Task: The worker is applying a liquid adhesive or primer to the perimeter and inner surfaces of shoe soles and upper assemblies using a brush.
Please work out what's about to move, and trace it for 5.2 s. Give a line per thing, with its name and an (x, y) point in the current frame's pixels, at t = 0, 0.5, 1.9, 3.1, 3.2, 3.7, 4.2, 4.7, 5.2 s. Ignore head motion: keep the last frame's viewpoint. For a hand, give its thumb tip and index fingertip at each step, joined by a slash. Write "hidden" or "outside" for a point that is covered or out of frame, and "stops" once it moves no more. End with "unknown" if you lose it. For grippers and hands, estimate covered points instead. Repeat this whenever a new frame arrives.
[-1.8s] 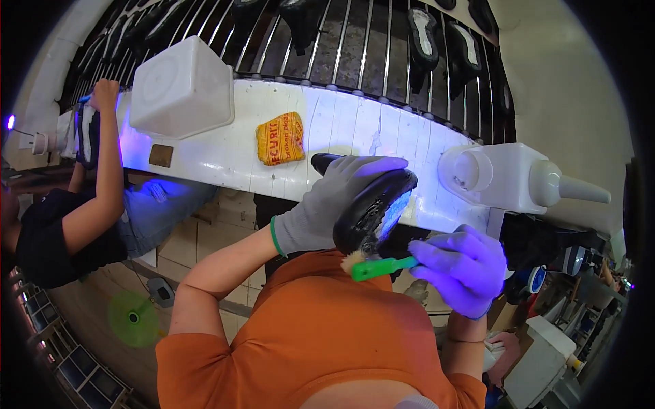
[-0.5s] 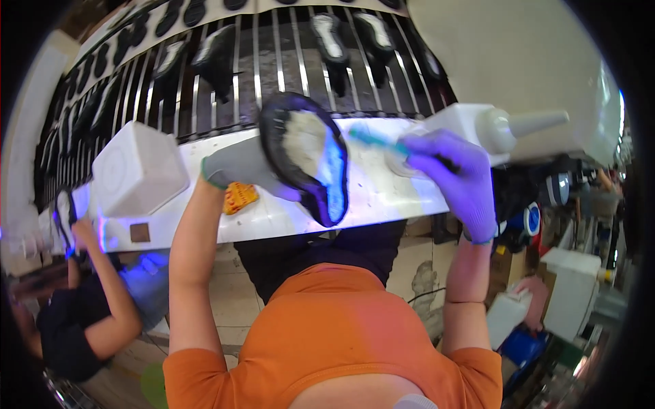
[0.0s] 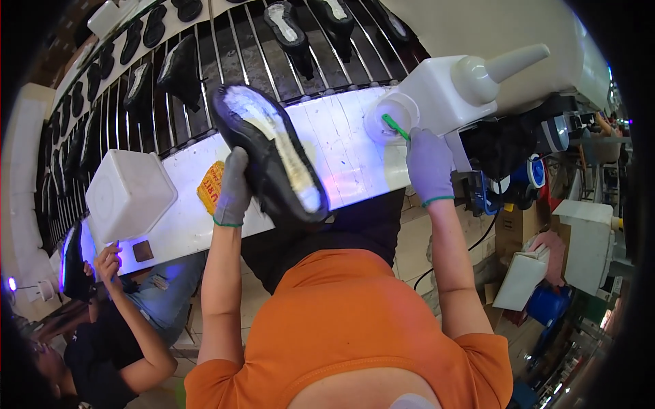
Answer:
green toothbrush: (399, 130) (408, 132) (318, 97) (326, 112) (334, 129) (339, 150) (352, 180) (358, 200) (337, 196)
black ankle boot upper: (271, 155) (268, 184) (306, 171) (309, 173) (308, 173) (305, 169) (305, 162) (317, 189) (316, 224)
left hand: (238, 150)/(256, 138) (230, 158)/(273, 144) (284, 153)/(288, 128) (274, 141)/(295, 126) (273, 140)/(293, 128) (267, 134)/(288, 124) (269, 128)/(293, 126) (296, 132)/(323, 139) (346, 202)/(358, 193)
right hand: (411, 141)/(416, 140) (413, 141)/(400, 140) (348, 111)/(339, 95) (361, 114)/(349, 101) (368, 128)/(355, 115) (373, 152)/(363, 137) (384, 173)/(369, 158) (387, 188)/(367, 173) (363, 178)/(340, 168)

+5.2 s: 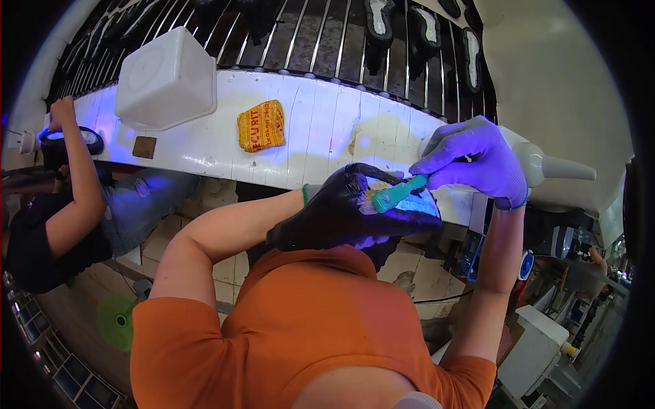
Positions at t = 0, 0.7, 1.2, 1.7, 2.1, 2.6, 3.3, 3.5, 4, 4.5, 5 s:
green toothbrush: (400, 191) (389, 144) (388, 151) (414, 115) (423, 64) (382, 25) (429, 87) (401, 103) (408, 89) (343, 82) (362, 90)
black ankle boot upper: (353, 208) (361, 193) (352, 125) (373, 119) (349, 139) (350, 133) (295, 7) stops
left hand: (393, 202)/(400, 200) (387, 157)/(408, 158) (330, 80)/(360, 94) (362, 93)/(365, 91) (360, 137)/(338, 106) (338, 193)/(333, 118) (293, 45)/(288, 41) outside (382, 146)/(376, 141) (379, 162)/(394, 141) (382, 165)/(394, 143)
right hand: (430, 189)/(418, 169) (431, 164)/(425, 145) (416, 171)/(414, 153) (438, 128)/(439, 111) (438, 97)/(439, 80) (404, 77)/(399, 40) (433, 134)/(427, 108) (409, 143)/(401, 122) (388, 97)/(370, 93) (330, 106)/(321, 100) (341, 107)/(331, 98)

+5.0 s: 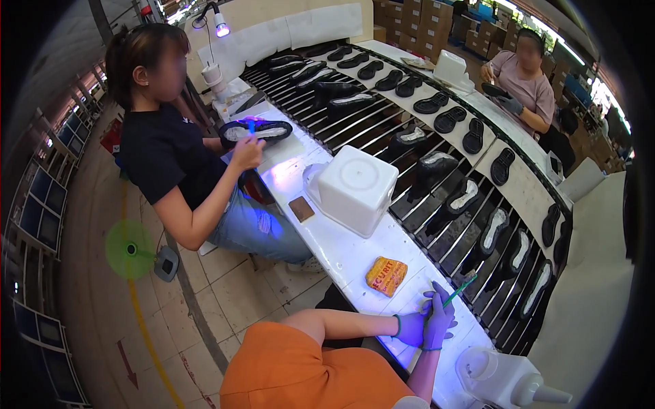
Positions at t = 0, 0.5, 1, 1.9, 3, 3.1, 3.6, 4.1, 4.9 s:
green toothbrush: (457, 291) (460, 298) (461, 299) (463, 297) (506, 278) (503, 294) (521, 309) (527, 347) (478, 375)
black ankle boot upper: (515, 255) (515, 255) (515, 255) (515, 255) (505, 243) (511, 257) (549, 258) (496, 276) (412, 324)
left hand: (432, 347)/(450, 336) (433, 350)/(451, 336) (432, 351)/(452, 336) (428, 344)/(448, 333) (505, 206)/(505, 215) (516, 221)/(519, 231) (563, 224)/(566, 230) (482, 306)/(491, 279) (416, 342)/(426, 318)
right hand: (438, 295)/(436, 284) (437, 301)/(436, 288) (438, 302)/(436, 290) (437, 302)/(435, 289) (502, 266)/(503, 266) (504, 284)/(504, 283) (521, 300)/(524, 287) (506, 349)/(507, 331) (469, 385)/(470, 391)

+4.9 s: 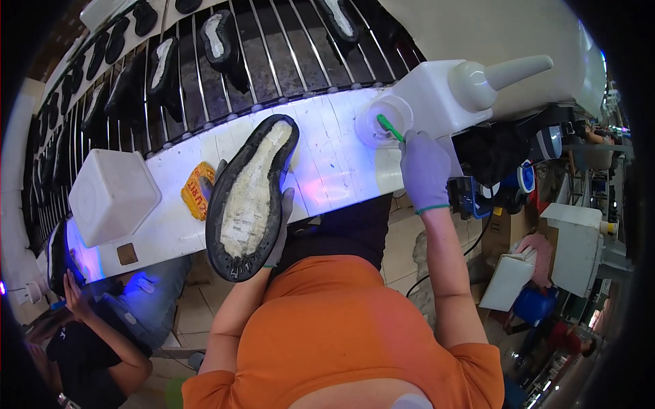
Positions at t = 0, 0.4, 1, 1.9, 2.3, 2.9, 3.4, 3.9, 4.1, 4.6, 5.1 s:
green toothbrush: (393, 130) (381, 123) (376, 129) (376, 165) (376, 165) (376, 165) (381, 148) (384, 138) (384, 134) stops
black ankle boot upper: (251, 198) (241, 200) (238, 195) (250, 179) (246, 177) (232, 169) (223, 197) (215, 204) (217, 206) (222, 202) (235, 197)
left hand: (287, 194)/(261, 168) (277, 198)/(250, 176) (264, 184)/(237, 164) (282, 185)/(269, 166) (281, 187)/(270, 166) (267, 177)/(256, 157) (264, 193)/(246, 168) (249, 206)/(221, 191) (252, 207)/(223, 191) (253, 208)/(233, 187) (240, 199)/(224, 182)
right hand: (402, 143)/(411, 145) (400, 138)/(405, 140) (394, 144)/(397, 145) (272, 245)/(238, 238) (243, 268)/(212, 271) (244, 275)/(212, 281) (334, 150)/(328, 133) (391, 158)/(399, 147) (395, 155)/(401, 149) (394, 147)/(399, 143) (396, 153)/(400, 150)

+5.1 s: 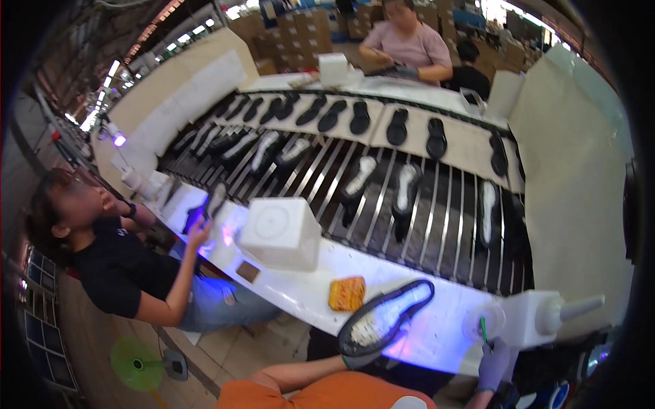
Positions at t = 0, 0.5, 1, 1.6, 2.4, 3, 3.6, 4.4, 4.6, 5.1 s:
black ankle boot upper: (385, 318) (387, 313) (385, 315) (390, 315) (392, 314) (393, 315) (391, 316) (365, 317) (369, 321) (391, 332)
left hand: (389, 322)/(385, 304) (387, 315)/(380, 294) (381, 320)/(374, 298) (364, 317)/(349, 296) (351, 320)/(329, 304) (348, 319)/(325, 302) (347, 325)/(322, 308) (380, 335)/(378, 311) (383, 342)/(381, 316) (407, 351)/(401, 308)
right hand: (486, 349)/(489, 348) (488, 344)/(490, 342) (489, 347)/(491, 345) (490, 345)/(493, 343) (493, 341)/(494, 344) (495, 341)/(493, 344) (493, 340)/(495, 341) (487, 346)/(492, 347) (486, 345)/(490, 345) (491, 344)/(482, 337)

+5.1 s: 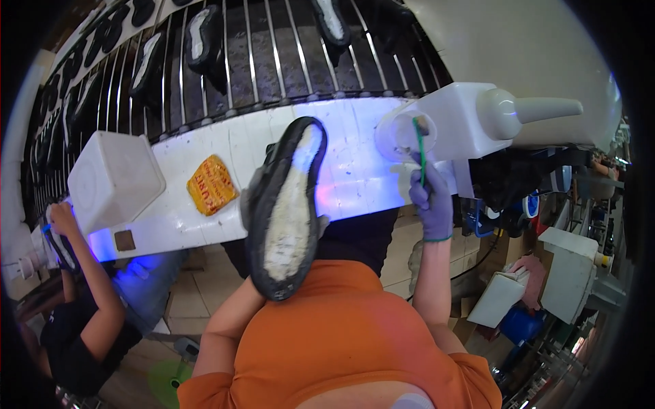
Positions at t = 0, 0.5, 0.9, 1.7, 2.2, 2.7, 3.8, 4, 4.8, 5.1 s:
green toothbrush: (422, 153) (351, 238) (350, 178) (348, 160) (347, 144) (334, 263) (337, 186) (348, 182) (435, 137) (414, 145)
black ankle boot upper: (287, 208) (311, 209) (317, 209) (315, 209) (311, 210) (308, 208) (323, 187) (327, 170) (303, 143) (294, 151)
left hand: (323, 220)/(281, 171) (331, 218)/(298, 186) (332, 210)/(297, 181) (336, 209)/(297, 192) (344, 215)/(290, 194) (340, 212)/(290, 188) (326, 238)/(343, 168) (320, 224)/(334, 174) (301, 191)/(310, 142) (265, 156)/(281, 140)
right hand: (428, 165)/(412, 158) (367, 246)/(361, 226) (372, 204)/(369, 187) (369, 174)/(368, 172) (368, 159)/(367, 156) (358, 259)/(350, 243) (380, 189)/(370, 164) (396, 178)/(386, 153) (445, 162)/(443, 149) (426, 164)/(429, 163)

